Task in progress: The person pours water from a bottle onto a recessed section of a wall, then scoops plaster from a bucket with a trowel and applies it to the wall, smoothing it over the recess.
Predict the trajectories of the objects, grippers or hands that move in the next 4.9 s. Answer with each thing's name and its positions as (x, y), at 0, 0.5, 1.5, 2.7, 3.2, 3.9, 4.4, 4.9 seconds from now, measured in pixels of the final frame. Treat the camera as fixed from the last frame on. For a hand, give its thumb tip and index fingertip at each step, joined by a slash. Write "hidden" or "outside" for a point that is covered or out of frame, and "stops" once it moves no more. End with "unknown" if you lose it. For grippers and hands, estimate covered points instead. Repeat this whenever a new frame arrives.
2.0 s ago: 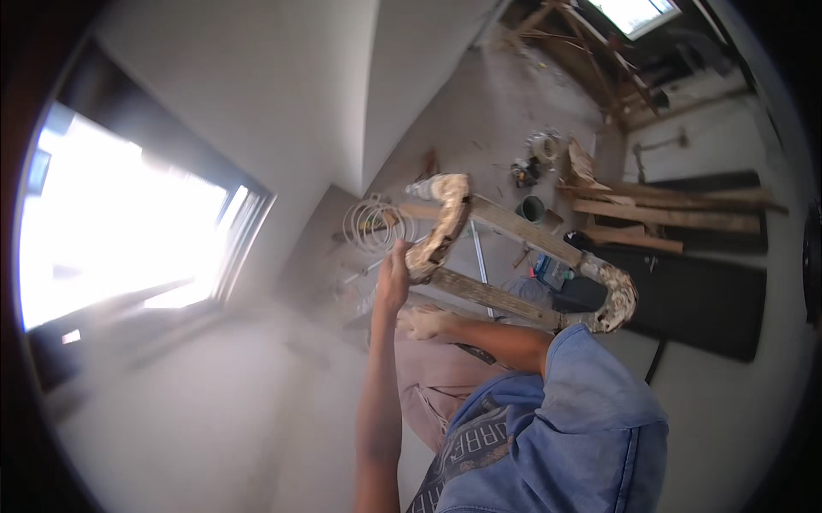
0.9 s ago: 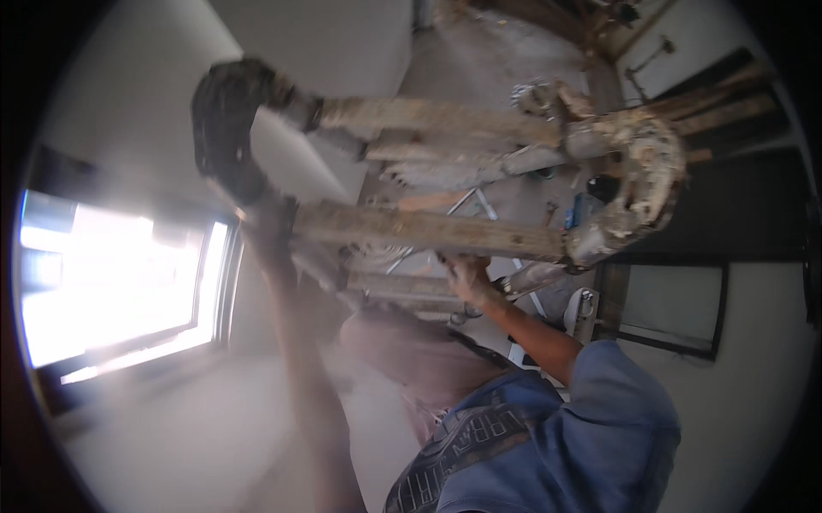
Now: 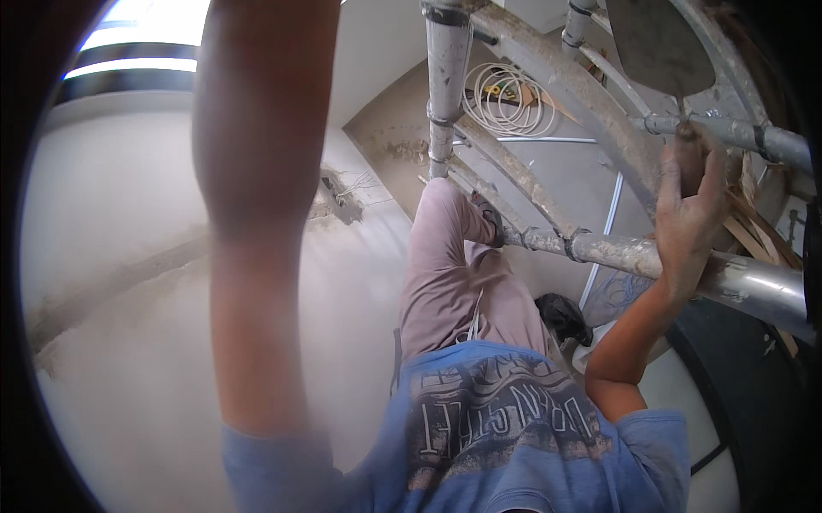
pointed steel trowel: (668, 71) (522, 197) (455, 243) hidden hidden (453, 246) stops
clear plastic bottle with green cap: hidden hidden hidden (616, 164) (620, 202) (517, 341) (412, 299) (157, 213)
left hand: outside outside (487, 353)/(494, 351) (542, 315)/(528, 318) (554, 295)/(535, 284) (534, 329)/(505, 315) (440, 298)/(411, 286) (137, 235)/(149, 194)
right hand: (674, 152)/(692, 130) (599, 237)/(589, 209) (454, 269)/(456, 266) (612, 170)/(617, 163) (596, 192)/(595, 191) (521, 369)/(509, 361) (535, 217)/(540, 188) (533, 198)/(544, 170)

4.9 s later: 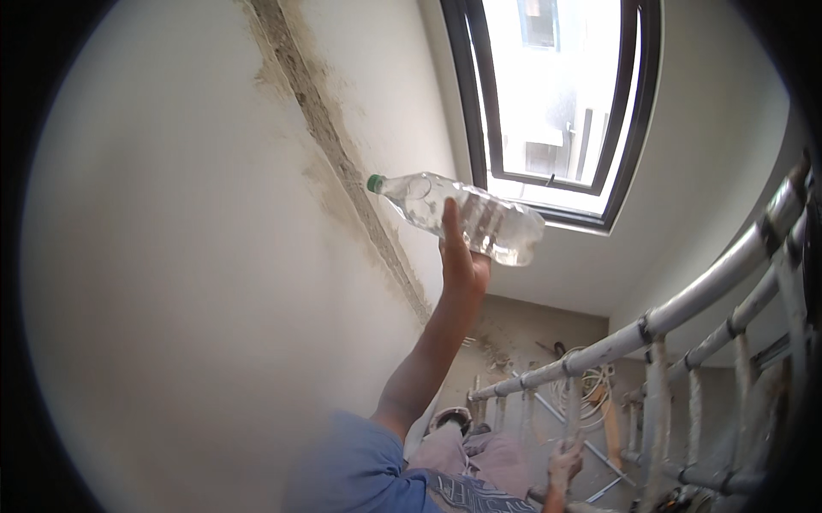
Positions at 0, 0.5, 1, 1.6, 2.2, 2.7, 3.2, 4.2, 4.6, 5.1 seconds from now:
clear plastic bottle with green cap: (462, 218) (470, 173) (483, 282) (486, 287) (565, 131) (590, 18) hidden hidden hidden hidden
left hand: (447, 206)/(464, 199) (446, 156)/(470, 151) (470, 273)/(485, 270) (490, 281)/(484, 284) (605, 141)/(560, 130) (622, 12)/(589, 31) unknown
right hand: (563, 444)/(584, 433) (563, 444)/(585, 432) (564, 453)/(586, 443) (589, 417)/(593, 406) (625, 350)/(612, 346) (639, 107)/(605, 103) unknown

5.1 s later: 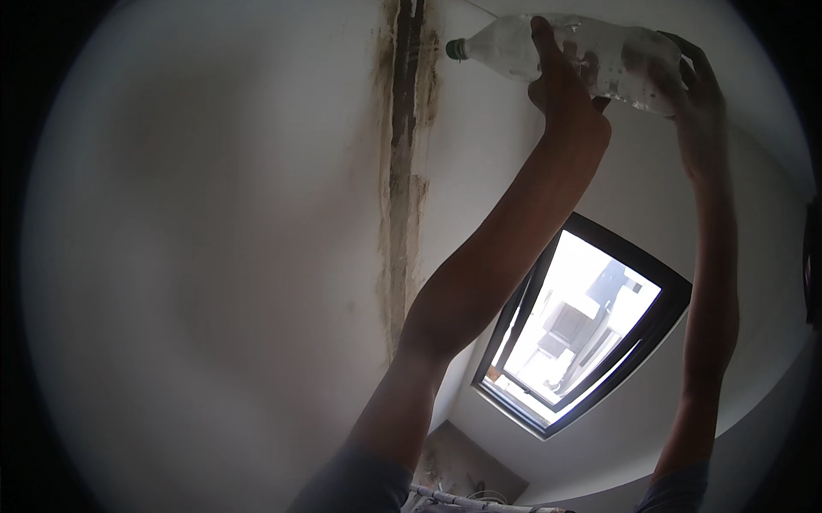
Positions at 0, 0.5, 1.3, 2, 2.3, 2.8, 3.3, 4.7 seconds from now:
clear plastic bottle with green cap: (574, 60) (537, 217) (567, 213) (500, 320) (503, 353) (533, 370) (495, 362) (463, 422)
left hand: (532, 21)/(560, 41) (519, 208)/(523, 193) (533, 178)/(547, 170) (465, 305)/(489, 296) (500, 347)/(497, 335) (547, 365)/(536, 350) (468, 339)/(492, 333) (443, 406)/(460, 408)
right hand: (652, 65)/(657, 39) (582, 256)/(605, 206) (602, 267)/(637, 210) (523, 351)/(541, 305) (516, 407)/(546, 370) (545, 429)/(581, 394) (510, 396)/(541, 353) (480, 444)/(496, 418)

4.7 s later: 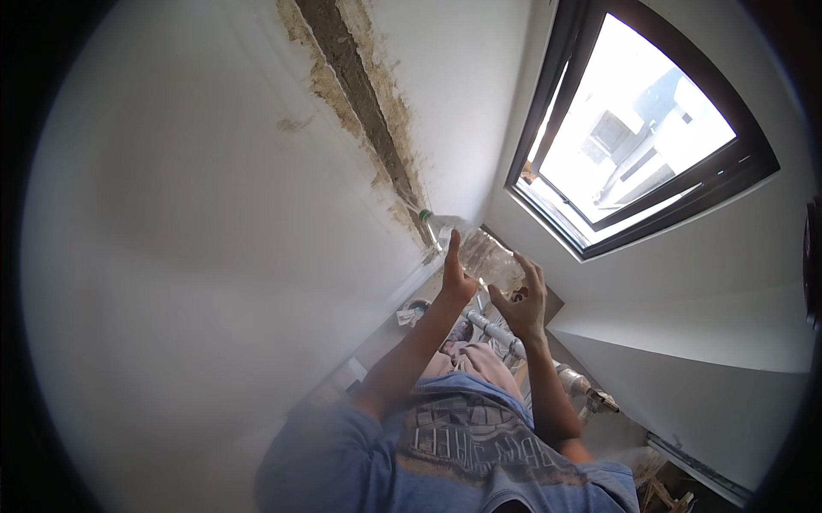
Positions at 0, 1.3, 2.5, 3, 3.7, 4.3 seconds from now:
clear plastic bottle with green cap: (478, 254) (469, 276) (476, 288) (506, 297) (522, 331) (513, 338)
left hand: (452, 232)/(477, 232) (458, 263)/(472, 266) (475, 282)/(475, 281) (505, 303)/(507, 274) (389, 326)/(383, 327) (431, 325)/(433, 321)
right hand: (497, 289)/(518, 254) (480, 302)/(499, 284) (483, 305)/(494, 293) (484, 303)/(500, 293) (498, 329)/(525, 331) (488, 338)/(520, 337)

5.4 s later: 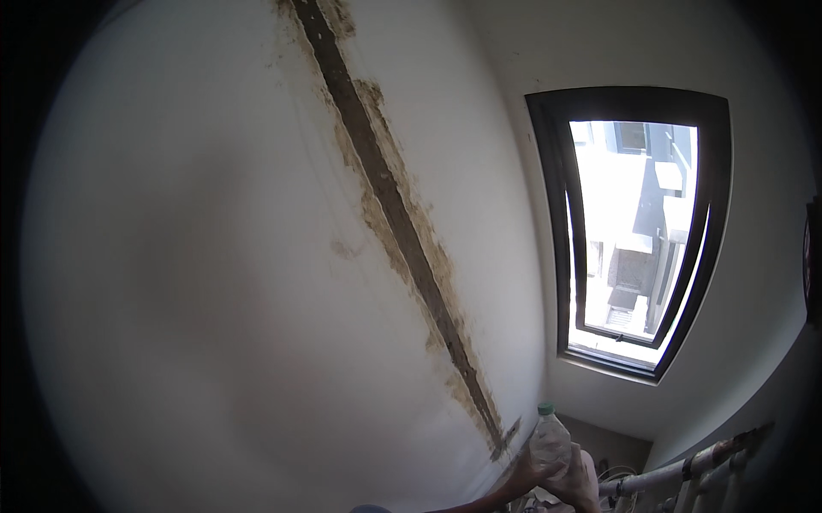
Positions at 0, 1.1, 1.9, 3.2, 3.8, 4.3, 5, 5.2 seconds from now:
clear plastic bottle with green cap: (550, 445) outside outside (466, 32) (526, 165) (560, 283) (562, 344) (562, 366)
left hand: (562, 462)/(551, 435) outside outside (408, 21)/(436, 28) (480, 141)/(503, 144) (527, 258)/(535, 264) (546, 326)/(535, 338) (539, 349)/(549, 355)
right hand: (536, 481)/(565, 444) (690, 376)/(691, 358) (705, 383)/(706, 368) (699, 408)/(699, 393) (723, 404)/(723, 391) (762, 390)/(762, 381) (756, 410)/(755, 405) (757, 412)/(756, 407)

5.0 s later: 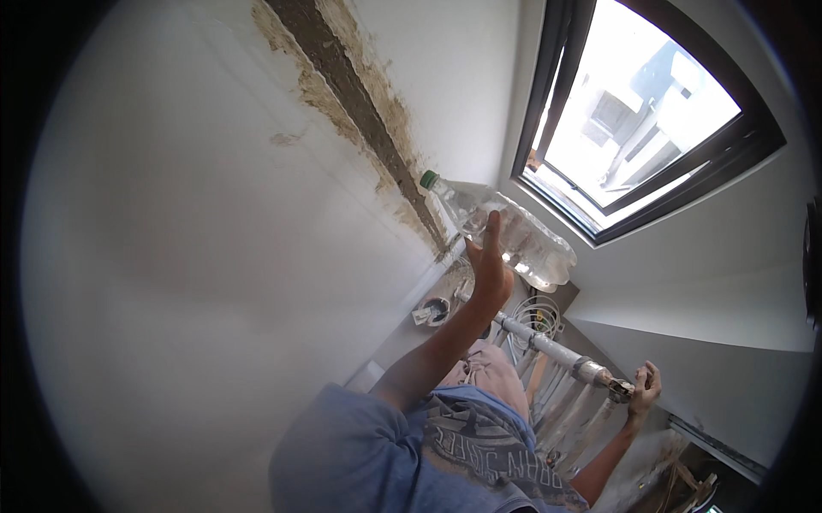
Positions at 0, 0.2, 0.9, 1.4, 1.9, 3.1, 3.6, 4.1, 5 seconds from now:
clear plastic bottle with green cap: (505, 233) (501, 246) (482, 222) (487, 257) (486, 272) (480, 336) (448, 356) (425, 350) (429, 372)
left hand: (494, 218)/(483, 212) (484, 228)/(494, 226) (450, 200)/(478, 194) (473, 242)/(491, 242) (495, 283)/(481, 260) (475, 349)/(481, 323) (443, 366)/(451, 343) (424, 361)/(424, 342) (424, 343)/(425, 333)
right hand: (644, 370)/(647, 362) (644, 371)/(647, 364) (646, 369)/(648, 365) (657, 376)/(658, 371) (678, 396)/(680, 387) unknown

